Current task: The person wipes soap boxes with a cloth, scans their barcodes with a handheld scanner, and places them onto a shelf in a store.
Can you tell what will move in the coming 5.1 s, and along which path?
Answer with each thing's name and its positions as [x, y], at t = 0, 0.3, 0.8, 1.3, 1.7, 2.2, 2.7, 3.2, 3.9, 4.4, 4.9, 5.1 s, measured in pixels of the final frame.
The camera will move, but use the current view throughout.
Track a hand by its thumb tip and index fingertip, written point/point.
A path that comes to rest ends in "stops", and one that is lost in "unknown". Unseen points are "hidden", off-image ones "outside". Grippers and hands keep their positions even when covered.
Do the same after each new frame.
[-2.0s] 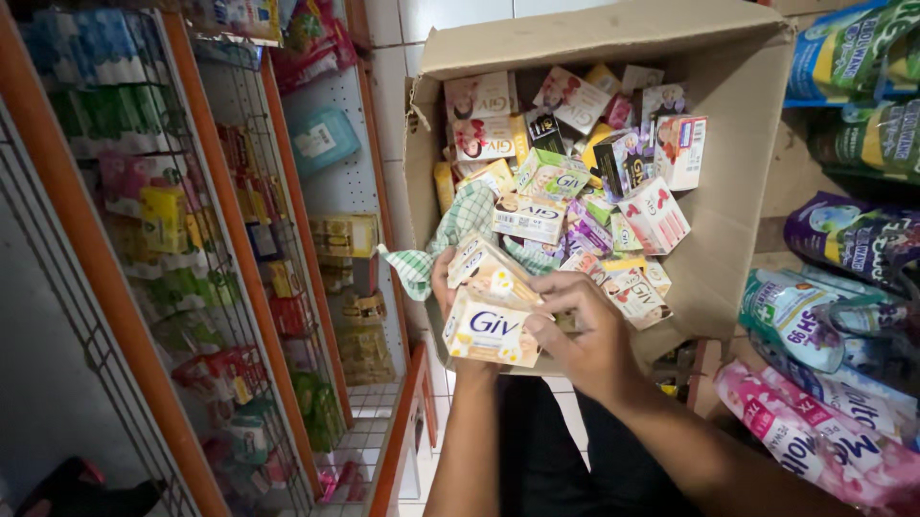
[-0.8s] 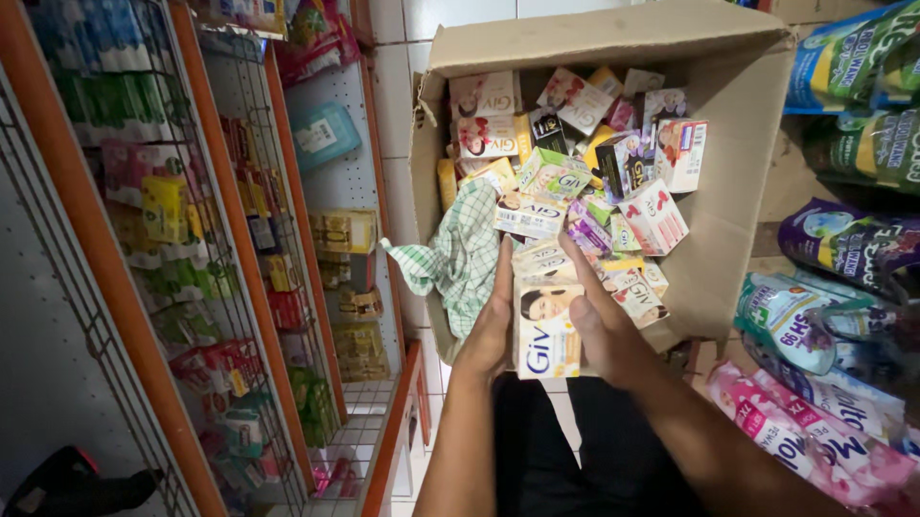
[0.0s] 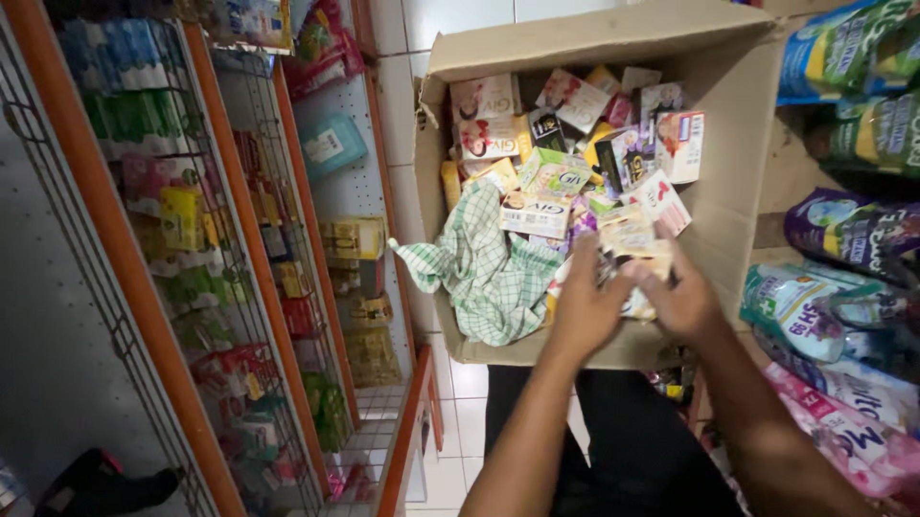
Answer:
green checkered cloth: [486, 270] [494, 253] [502, 300] [492, 400] [497, 423] [510, 416] [515, 411] [511, 379] [485, 386] [582, 372] [612, 379] [529, 449]
stack of cream Giv soap boxes: [632, 256] [616, 267] [593, 298] stops
cream Giv soap box: [535, 215] [535, 215] [517, 214] [535, 181] [542, 204] [574, 204] [629, 212] [558, 451] [571, 419] [641, 500] [508, 436] [461, 388]
left hand: [620, 274]/[590, 232] [501, 282]/[454, 243] [522, 343]/[504, 341] [485, 408]/[487, 402] [499, 431]/[495, 425] [509, 417]/[503, 411] [518, 412]/[512, 405] [544, 442]/[537, 384] [621, 456]/[589, 394] [614, 477]/[587, 360] [475, 437]/[494, 357] [452, 399]/[471, 333]
right hand: [640, 271]/[652, 226] [625, 275]/[647, 224] [499, 239]/[486, 183] [514, 192]/[514, 164] [543, 216]/[538, 174] [591, 213]/[585, 170] [659, 197]/[636, 174] [557, 430]/[553, 393] [618, 404]/[597, 363] [682, 515]/[660, 441] [648, 374]/[621, 352] outside/[554, 471]

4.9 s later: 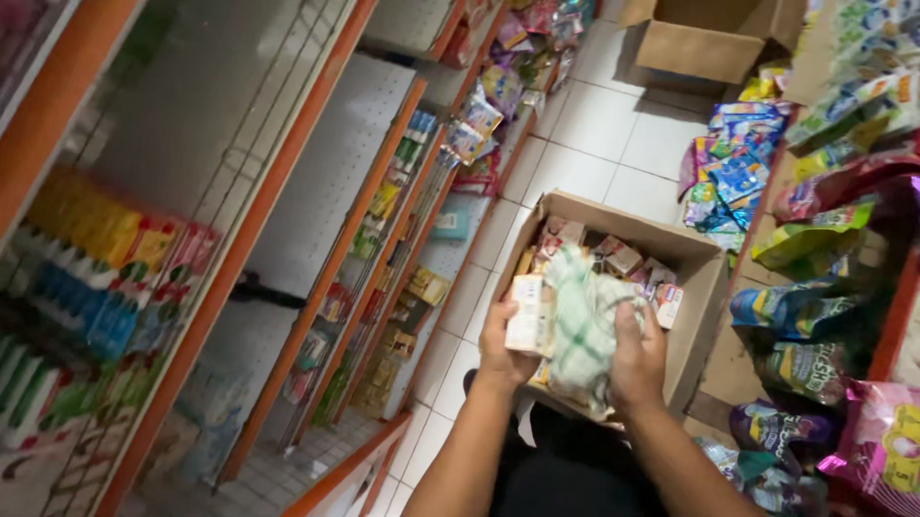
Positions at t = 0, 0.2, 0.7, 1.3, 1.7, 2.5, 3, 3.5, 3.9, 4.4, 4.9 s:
green checkered cloth: [582, 327] [535, 322] [529, 334] [604, 303] [626, 308] stops
cream Giv soap box: [528, 314] [509, 300] [466, 330] [410, 368] [336, 444] [236, 452] [184, 354] [178, 347] hidden hidden hidden
left hand: [515, 304]/[538, 279] [505, 298]/[524, 283] [491, 288]/[511, 281] [387, 362]/[379, 346] [322, 456]/[293, 422] [220, 507]/[185, 506] [169, 445]/[103, 491] [177, 443]/[130, 461] [185, 452]/[148, 468] [540, 430]/[527, 399] [510, 433]/[494, 406]
right hand: [600, 318]/[591, 316] [541, 368]/[541, 336] [512, 358]/[506, 324] [569, 279]/[573, 266] [352, 464]/[335, 429] [250, 455]/[243, 423] [177, 339]/[175, 323] [174, 335]/[168, 314] [278, 402]/[274, 396] [612, 353]/[623, 343] [600, 360]/[624, 348]

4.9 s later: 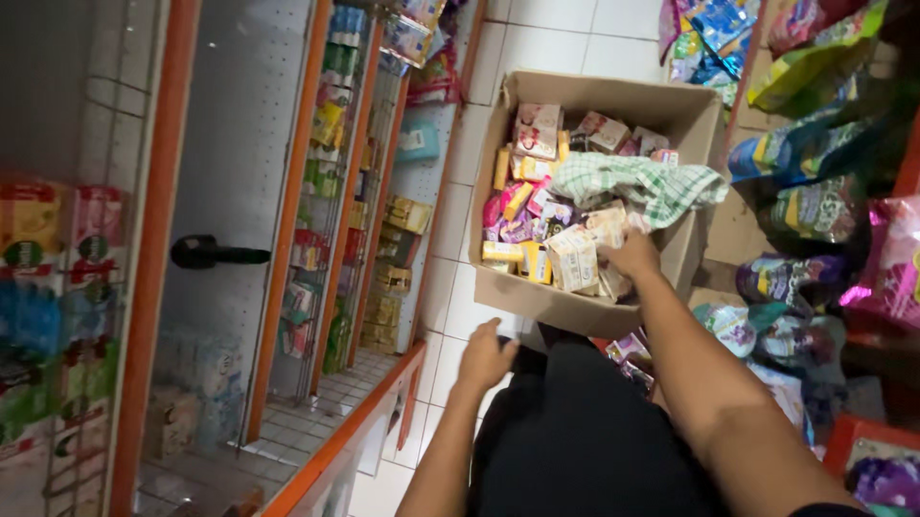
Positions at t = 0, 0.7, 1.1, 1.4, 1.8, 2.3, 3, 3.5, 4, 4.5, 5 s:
black handheld barcode scanner: [214, 253] [214, 253] [214, 253] [214, 253] [230, 248] [386, 334] [500, 286] [540, 258] [532, 251] [534, 225] [537, 214]
cream Giv soap box: [611, 230] [503, 261] [425, 348] [398, 409] [395, 452] [315, 390] [413, 293] [421, 319] [425, 310] [400, 275] [396, 268]
left hand: [516, 339]/[496, 317] [496, 273]/[497, 265] [416, 351]/[419, 345] [386, 417]/[394, 405] [382, 465]/[393, 450] [294, 408]/[312, 378] [374, 290]/[415, 267] [403, 322]/[438, 275] [414, 356]/[429, 280] [357, 276]/[403, 244] [359, 276]/[389, 248]
right hand: [598, 248]/[621, 231] [506, 289]/[496, 268] [386, 292]/[388, 274] [242, 287]/[230, 261] [231, 258]/[227, 240] [434, 376]/[406, 342] [542, 342]/[521, 291] [580, 313]/[559, 279] [586, 296]/[559, 269] [567, 278]/[543, 252] [570, 257]/[547, 238]

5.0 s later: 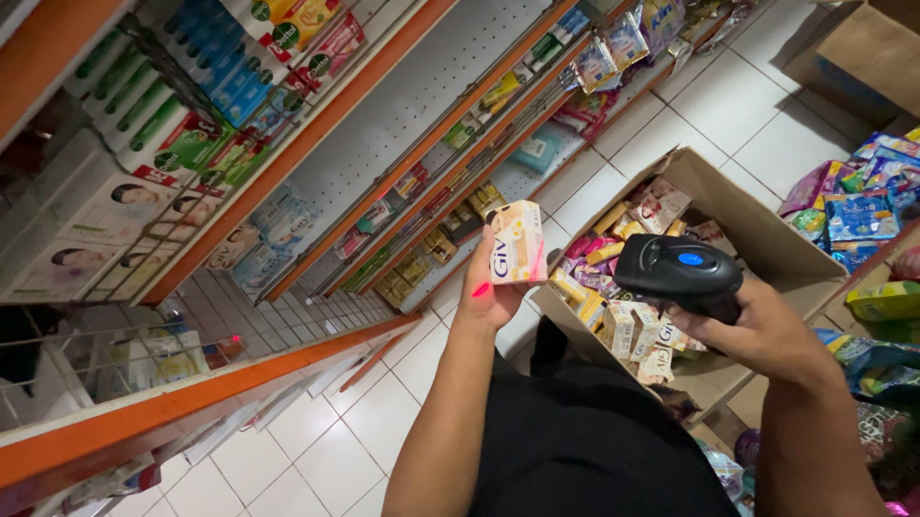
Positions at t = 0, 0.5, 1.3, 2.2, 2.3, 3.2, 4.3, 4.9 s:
black handheld barcode scanner: [683, 276] [668, 291] [662, 287] [416, 83] [415, 81] [406, 99] stops
cream Giv soap box: [517, 243] [531, 257] [542, 269] [422, 395] [399, 412] [312, 255] [275, 172] hidden
left hand: [485, 229]/[522, 223] [501, 235]/[531, 235] [519, 241]/[544, 249] [403, 389]/[409, 374] [394, 408]/[391, 392] [307, 283]/[288, 271] [244, 243]/[192, 241] [405, 289]/[395, 279]
right hand: [688, 327]/[673, 300] [675, 336]/[668, 305] [675, 333]/[667, 303] [401, 78]/[403, 63] [399, 77]/[405, 67] [312, 246]/[306, 238] [279, 152]/[284, 143] [413, 297]/[410, 288]

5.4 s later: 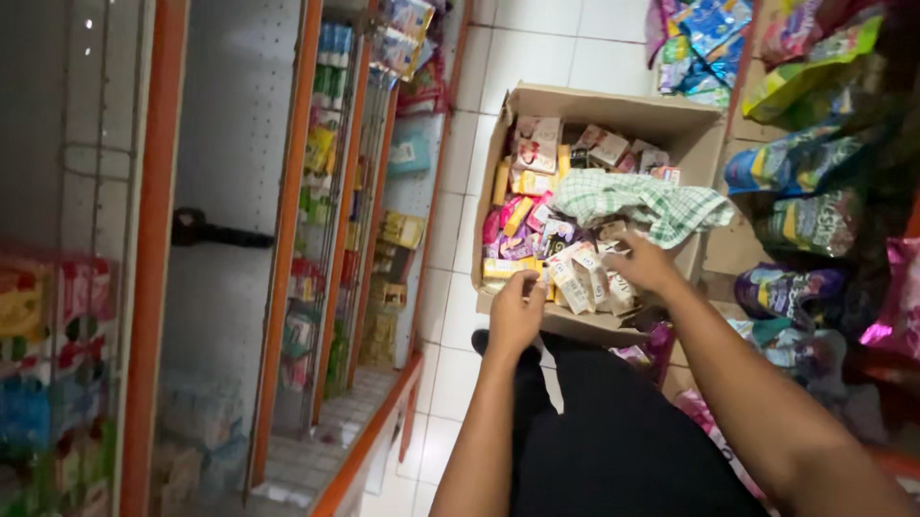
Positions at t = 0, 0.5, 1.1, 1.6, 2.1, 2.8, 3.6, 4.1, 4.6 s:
green checkered cloth: [640, 204] [640, 204] [640, 204] [619, 200] [587, 230] [497, 246] [503, 209] [557, 186] [579, 274]
cream Giv soap box: [609, 258] [596, 270] [543, 275] [487, 288] [460, 290] [500, 305] [511, 296] [544, 279] [497, 281]
left hand: [541, 286]/[536, 276] [517, 308]/[510, 303] [538, 275]/[540, 257] [483, 292]/[490, 263] [456, 293]/[456, 259] [492, 298]/[501, 265] [487, 267]/[511, 294] [497, 253]/[527, 251] [511, 292]/[499, 252]
right hand: [601, 258]/[612, 240] [598, 243]/[596, 235] [591, 217]/[593, 205] [616, 235]/[631, 211] [609, 209]/[597, 214] [504, 232]/[486, 211] [532, 233]/[512, 224] [583, 243]/[548, 238] [592, 241]/[570, 232]

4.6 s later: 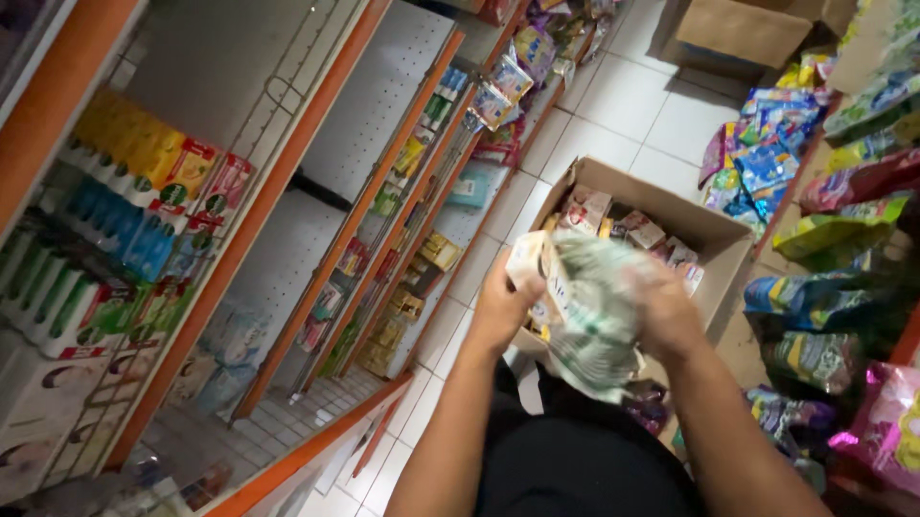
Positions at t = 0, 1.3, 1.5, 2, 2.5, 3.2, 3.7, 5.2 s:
green checkered cloth: [597, 313] [663, 274] stops
cream Giv soap box: [538, 273] [424, 337] [368, 369] [238, 321] [216, 287] hidden hidden hidden
left hand: [548, 281]/[544, 256] [362, 378]/[381, 349] [359, 413]/[362, 387] [360, 441]/[362, 426] [388, 462]/[393, 449] [380, 440]/[389, 435] [560, 352]/[555, 346] [545, 328]/[542, 324]
right hand: [621, 266]/[605, 258] [442, 321]/[429, 298] [385, 365]/[370, 340] [252, 319]/[256, 300] [218, 276]/[220, 265] [455, 399]/[455, 395] [588, 330]/[599, 316] [655, 317]/[668, 314]

